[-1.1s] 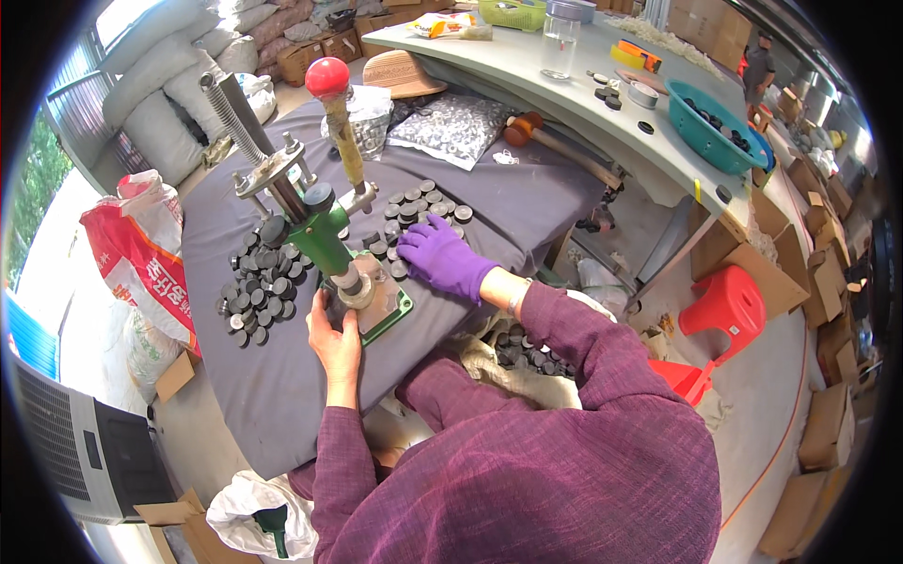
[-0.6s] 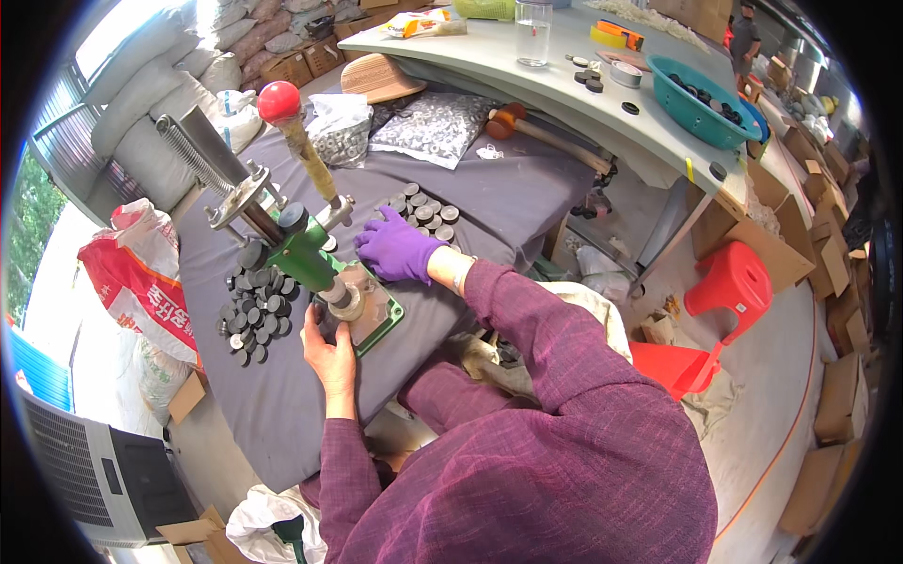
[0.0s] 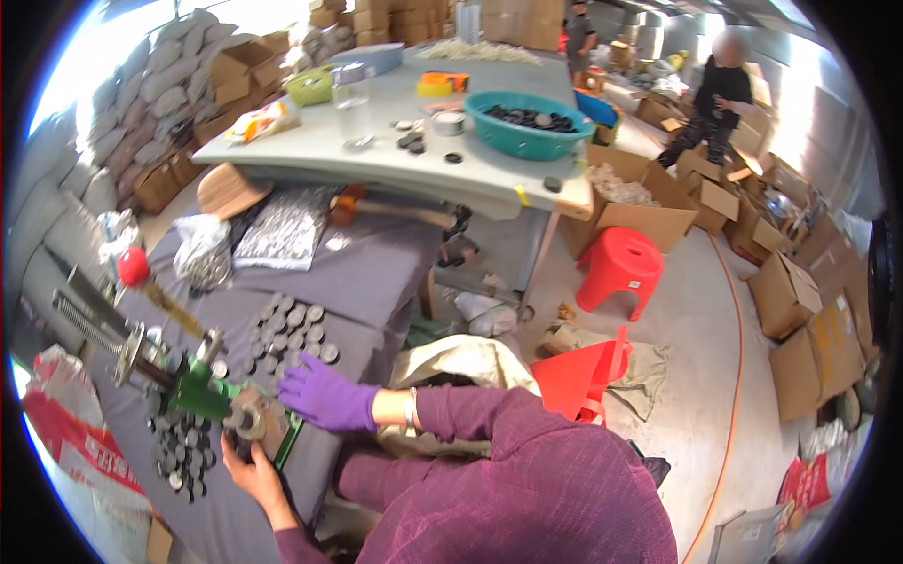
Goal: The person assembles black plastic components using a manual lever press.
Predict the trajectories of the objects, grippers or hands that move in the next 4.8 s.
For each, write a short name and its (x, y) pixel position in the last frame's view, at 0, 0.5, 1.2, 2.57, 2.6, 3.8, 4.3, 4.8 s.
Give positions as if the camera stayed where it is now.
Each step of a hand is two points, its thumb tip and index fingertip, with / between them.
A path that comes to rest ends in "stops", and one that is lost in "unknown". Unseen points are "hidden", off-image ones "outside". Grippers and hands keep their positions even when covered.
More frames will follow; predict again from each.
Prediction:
left hand: (251, 445)/(223, 432) (252, 445)/(226, 432) (253, 444)/(227, 429) (187, 398)/(181, 388) (189, 401)/(182, 392) (208, 420)/(205, 416) (223, 436)/(219, 436) (183, 480)/(166, 477)
right hand: (300, 414)/(281, 396) (309, 418)/(293, 399) (301, 408)/(285, 391) (298, 398)/(287, 375) (300, 398)/(289, 375) stops

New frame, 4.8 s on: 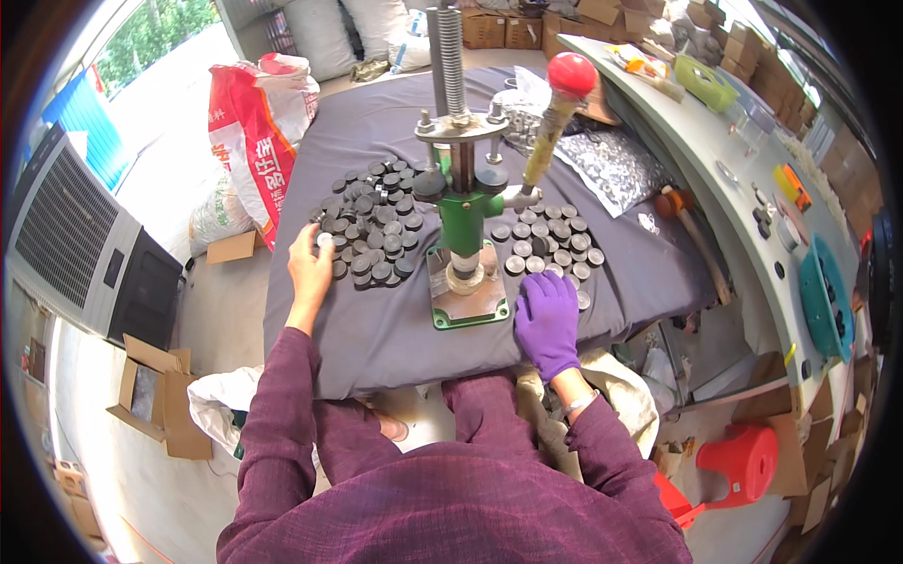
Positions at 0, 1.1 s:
left hand: (328, 244)/(315, 227) (286, 237)/(289, 231)

